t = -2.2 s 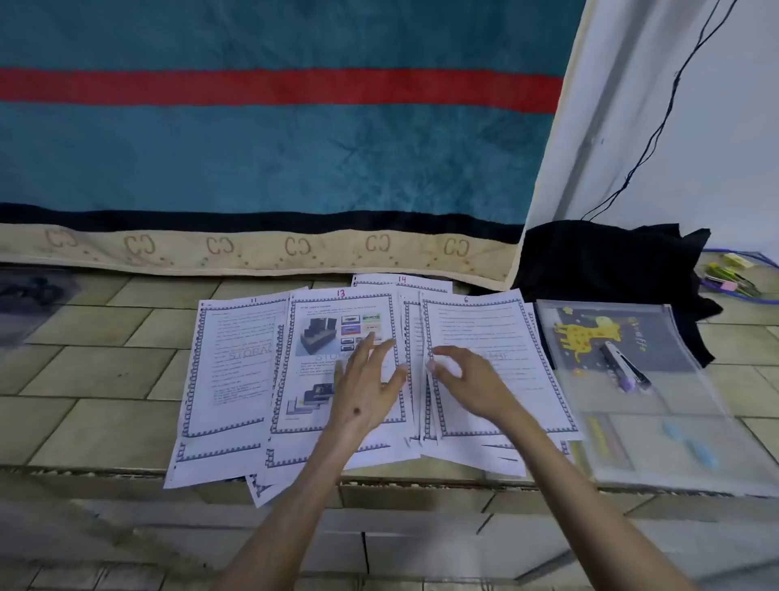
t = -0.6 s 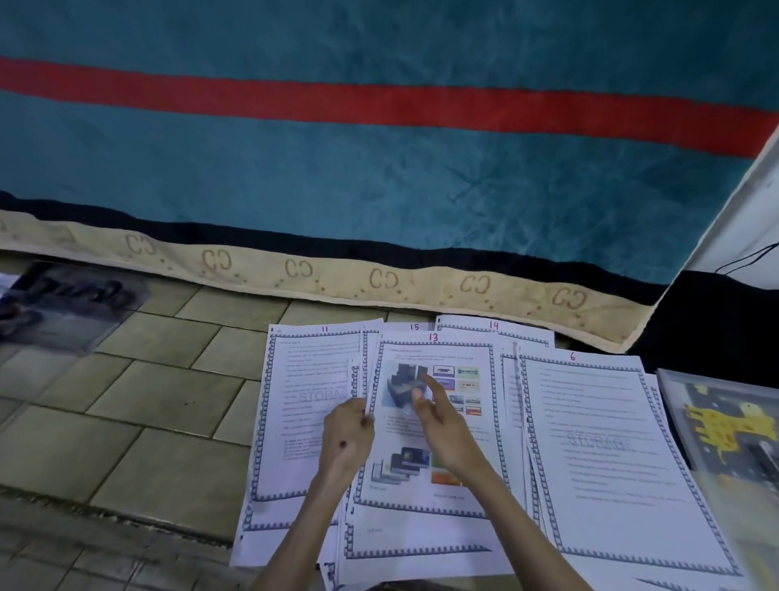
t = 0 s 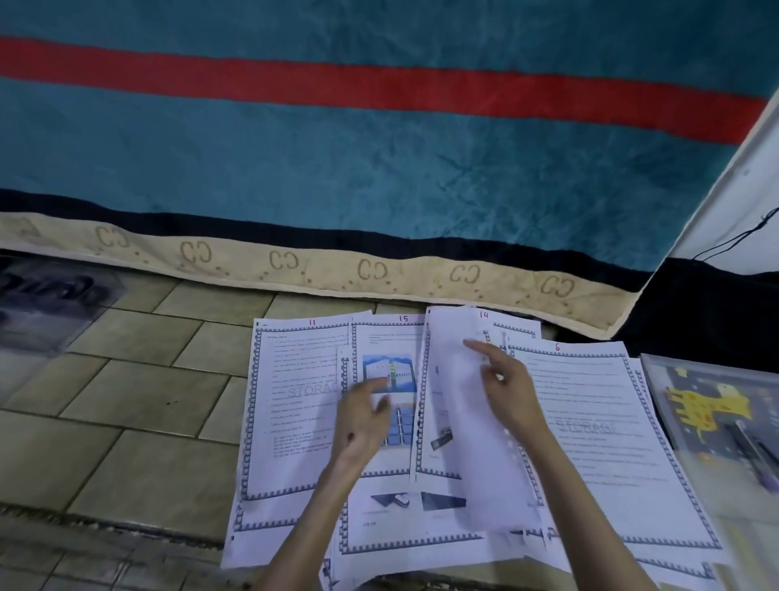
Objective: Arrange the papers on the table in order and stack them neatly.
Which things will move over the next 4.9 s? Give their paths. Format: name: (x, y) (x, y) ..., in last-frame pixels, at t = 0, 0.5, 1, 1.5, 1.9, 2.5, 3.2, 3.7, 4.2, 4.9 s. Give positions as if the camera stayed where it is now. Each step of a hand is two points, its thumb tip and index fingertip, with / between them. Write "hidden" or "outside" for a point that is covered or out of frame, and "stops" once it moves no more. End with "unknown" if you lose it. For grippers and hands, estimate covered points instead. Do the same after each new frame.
page 13 with card pictures: (469, 414) (483, 407) (488, 424) (495, 447) (503, 475) stops
page 15 with two blue pictures: (392, 396) (390, 404) (477, 398) hidden hidden hidden hidden hidden hidden hidden
page 8 with memory card pictures: (408, 512) (408, 512) (408, 512) (497, 417) hidden hidden hidden hidden hidden hidden
page 9 with monitor picture: hidden hidden hidden hidden (439, 438) (444, 545) (444, 545) hidden hidden hidden
text page 11: (296, 408) (296, 408) (296, 408) (296, 408) (335, 390) (414, 392) (428, 368) (438, 402) hidden hidden
page 12 with blue table: hidden hidden hidden hidden hidden (340, 424) (410, 458) hidden hidden hidden
text page 7: hidden hidden hidden hidden hidden hidden (323, 438) (343, 436) (469, 433) hidden
mostly blank page 10: hidden hidden hidden hidden hidden hidden hidden hidden (373, 452) (436, 427)
left hand: (389, 395)/(391, 379) (368, 396)/(365, 398) (359, 406)/(328, 385) (338, 388)/(322, 372) (271, 386)/(266, 387) (316, 388)/(304, 373) (426, 387)/(435, 382) (308, 403)/(319, 399) (336, 417)/(315, 406) (403, 382)/(370, 362)
right hand: (490, 372)/(466, 339) (520, 371)/(490, 353) (497, 371)/(470, 344) (492, 364)/(475, 322) (438, 385)/(425, 342) (436, 354)/(444, 293) (420, 348)/(425, 305) (450, 350)/(424, 319) (458, 352)/(453, 335) (451, 342)/(449, 347)

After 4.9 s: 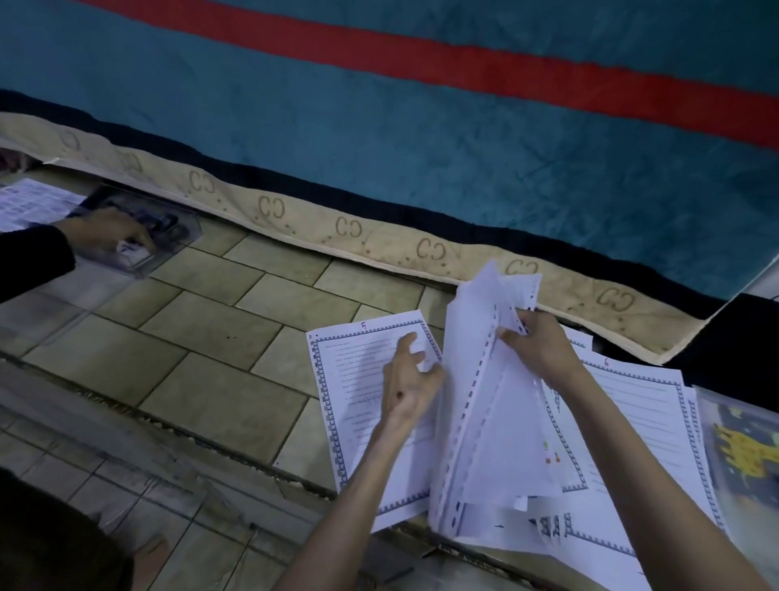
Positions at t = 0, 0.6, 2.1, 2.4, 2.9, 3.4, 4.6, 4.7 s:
text page 6: (639, 451) (639, 451) (639, 451) (636, 461) (626, 459) (669, 427) (669, 466) (654, 465)
text page 1: hidden hidden hidden hidden hidden (611, 484) (590, 408) (575, 367)
left hand: (446, 358)/(416, 334) (367, 357)/(347, 347) (522, 390)/(516, 382) (568, 414)/(563, 420) (560, 412)/(559, 412) (631, 419)/(644, 429) (588, 385)/(578, 380) (554, 323)/(542, 318)
right hand: (500, 329)/(496, 334) (486, 321)/(478, 314) (602, 426)/(583, 406) (634, 462)/(694, 448) (655, 482)/(640, 450) (644, 429)/(705, 411) (666, 441)/(650, 426) (611, 463)/(618, 443)

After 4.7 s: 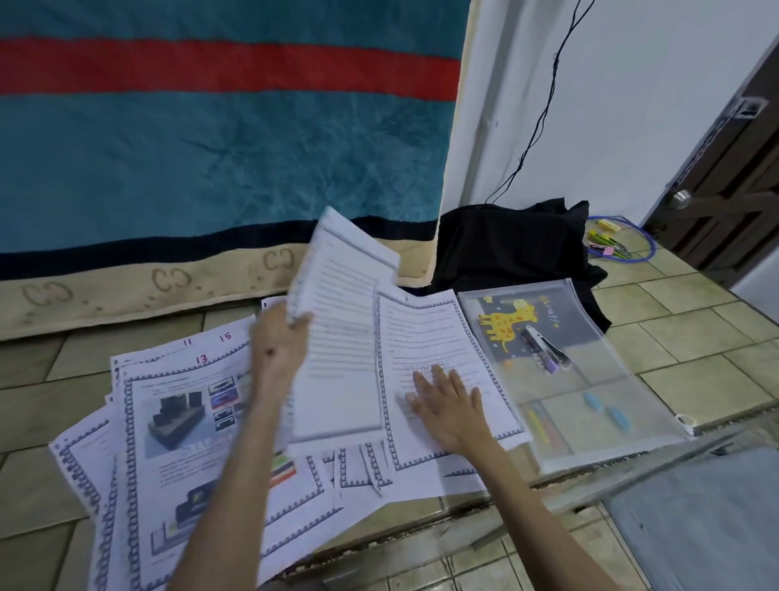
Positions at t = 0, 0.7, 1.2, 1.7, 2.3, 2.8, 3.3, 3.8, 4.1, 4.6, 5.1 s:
text page 6: (441, 375) (441, 375) (336, 380) (251, 433) (217, 443) stops
text page 1: (338, 335) (446, 372) (447, 385) (440, 382) (488, 378) (500, 371) (463, 353) (491, 362) (519, 387) (516, 381) (516, 381)
text page 2: hidden hidden hidden (381, 413) (381, 413) (440, 348) (390, 318) (510, 465) (542, 480) (564, 481) hidden
page 4 with hard drive picture: hidden hidden hidden hidden hidden (357, 466) (357, 466) (357, 466) (357, 466) (415, 418) (411, 400)
left hand: (304, 305)/(299, 303) (344, 378)/(355, 392) (289, 347)/(288, 349) (187, 395)/(165, 380) (335, 359)/(334, 361) (424, 342)/(430, 331) (371, 316)/(374, 330) (349, 356)/(344, 349) (361, 391)/(328, 371) (370, 340)/(377, 338) (227, 420)/(155, 425)
right hand: (410, 394)/(417, 371) (473, 373)/(477, 370) (476, 381)/(479, 374) (468, 377)/(470, 372) (512, 380)/(511, 370) (516, 376)/(505, 368) (480, 360)/(476, 344) (505, 361)/(513, 352) (544, 385)/(550, 347) (439, 310)/(440, 306) (427, 344)/(416, 335)

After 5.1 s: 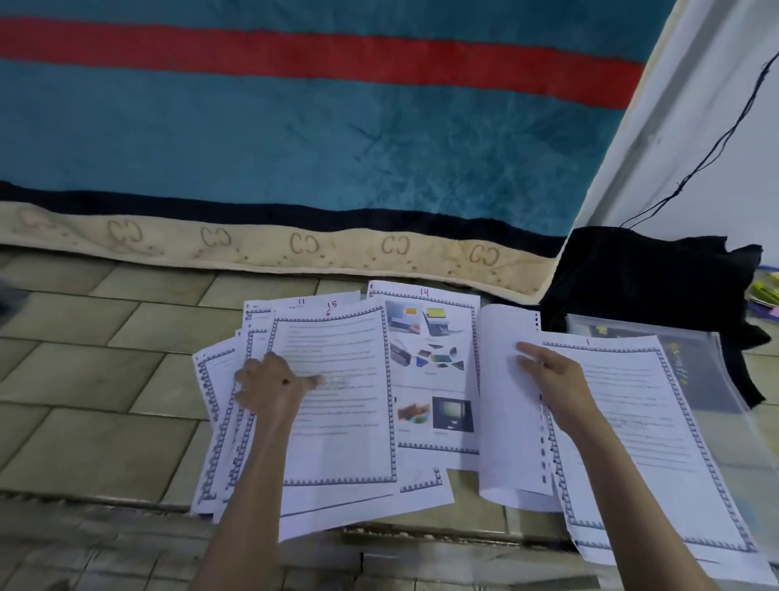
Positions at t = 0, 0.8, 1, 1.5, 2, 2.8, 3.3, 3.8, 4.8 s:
page 13 with card pictures: hidden hidden hidden hidden hidden (229, 389) (232, 363) (427, 355) (454, 394)
page 15 with two blue pictures: (333, 301) (333, 301) (333, 301) (333, 301) (333, 301) (333, 301) (333, 301) (333, 301) (247, 335)
text page 6: (331, 396) (331, 396) (331, 396) (331, 396) (285, 376) (340, 371) (443, 386) (491, 466) hidden
page 4 with hard drive picture: (511, 408) (534, 399) (524, 400) (459, 380) (461, 388) stops
page 14 with card reader pictures: (428, 372) (433, 364) (445, 371) (355, 317) (355, 317) (355, 317) hidden hidden hidden
left hand: (322, 378)/(266, 364) (393, 283)/(393, 281) (472, 345)/(488, 343) (343, 314)/(327, 293) (222, 351)/(217, 356) (214, 340)/(223, 351) (194, 302)/(199, 315) (348, 315)/(347, 312) (206, 310)/(193, 305)
right hand: (524, 360)/(514, 348) (547, 376)/(536, 350) (530, 379)/(520, 354) (439, 353)/(437, 342) (349, 371)/(365, 377) (398, 339)/(412, 359) (483, 388)/(480, 380) (477, 355)/(503, 298) (338, 351)/(358, 332)

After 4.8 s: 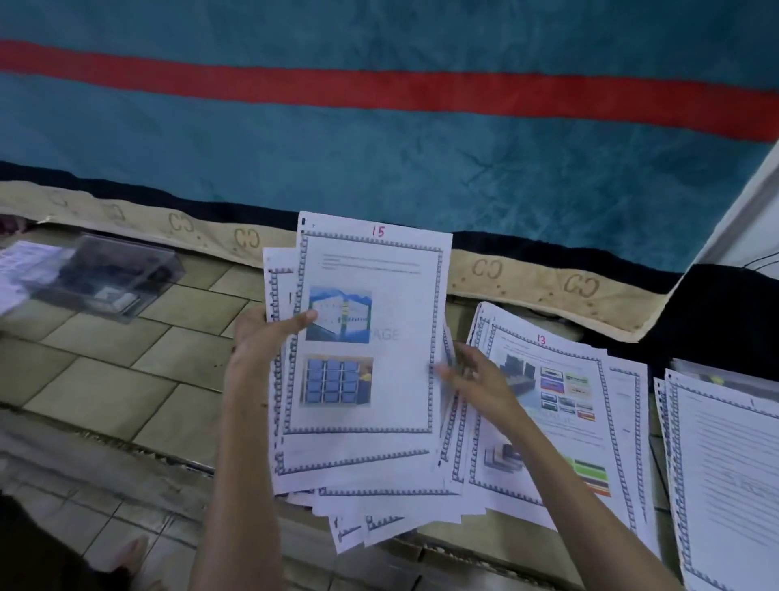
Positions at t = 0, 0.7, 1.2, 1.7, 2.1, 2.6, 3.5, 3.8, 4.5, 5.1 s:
page 15 with two blue pictures: (365, 341) (525, 364) (527, 415) hidden hidden hidden hidden hidden hidden hidden
page 8 with memory card pictures: hidden (383, 329) (404, 312) (538, 412) (558, 471) hidden hidden hidden hidden hidden
page 9 with monitor picture: hidden (388, 202) (371, 202) (418, 291) (492, 312) (548, 422) stops
text page 11: (393, 448) (393, 448) (393, 448) (393, 448) (393, 448) (393, 448) (397, 378) (396, 358) (433, 391) (468, 383)
page 12 with blue table: hidden hidden hidden hidden hidden hidden hidden (369, 370) (377, 410) (393, 407)
left hand: (319, 313)/(306, 308) (343, 306)/(337, 297) (350, 289)/(346, 276) (356, 276)/(353, 274) (433, 277)/(424, 275) (448, 406)/(435, 368) (380, 327)/(374, 338) (374, 337)/(376, 343) (350, 316)/(372, 343) (356, 344)/(362, 349)
right hand: (431, 367)/(446, 350) (581, 372)/(606, 346) (455, 340)/(464, 321) (597, 398)/(611, 372) (555, 318)/(583, 297) (594, 433)/(587, 404) (409, 317)/(402, 331) (379, 347)/(400, 336) (454, 345)/(442, 330) (501, 335)/(484, 317)

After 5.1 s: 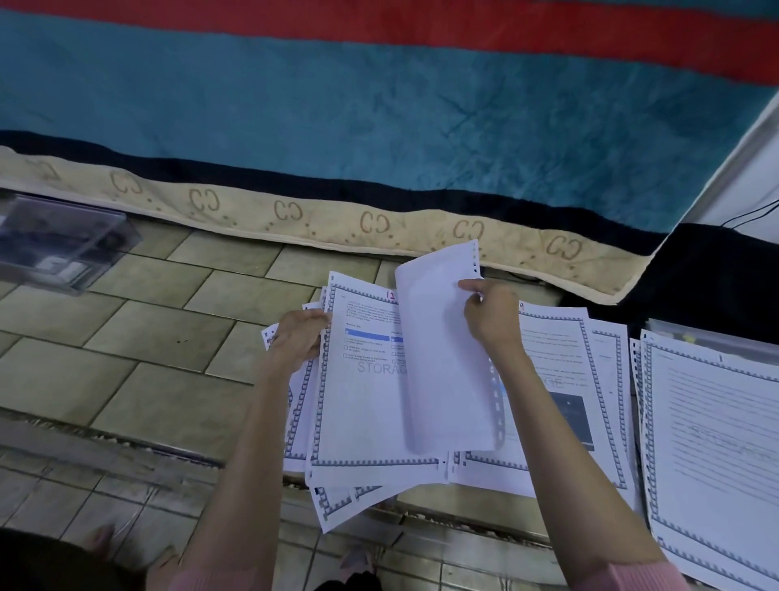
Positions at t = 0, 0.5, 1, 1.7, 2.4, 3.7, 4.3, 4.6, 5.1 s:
text page 11: (448, 353) (430, 356) (424, 345) hidden hidden (375, 350) stops
page 12 with blue table: (371, 378) (416, 393) hidden hidden hidden hidden hidden hidden hidden
text page 7: hidden (363, 378) (398, 383) (446, 378) hidden hidden hidden hidden hidden
mostly blank page 10: hidden hidden (336, 358) (377, 378) (440, 361) hidden hidden hidden hidden
text page 3: hidden hidden hidden (327, 385) (362, 375) (582, 409) (620, 456) stops
text page 1: (716, 445) (716, 445) (716, 445) (716, 445) (716, 445) (716, 445) (716, 445) (734, 459) (703, 398)
text page 2: hidden hidden hidden hidden hidden outside outside outside (693, 408)
left hand: (330, 315)/(337, 320) (338, 353)/(318, 350) (393, 320)/(399, 315) (350, 324)/(337, 328) (323, 322)/(325, 331) (490, 354)/(475, 337) (649, 414)/(609, 395) (699, 451)/(681, 439) (628, 379)/(621, 366)
right hand: (482, 301)/(465, 282) (443, 316)/(420, 288) (410, 301)/(404, 309) (473, 306)/(451, 298) (457, 314)/(477, 246) (577, 395)/(626, 408) outside outside outside/(770, 452)

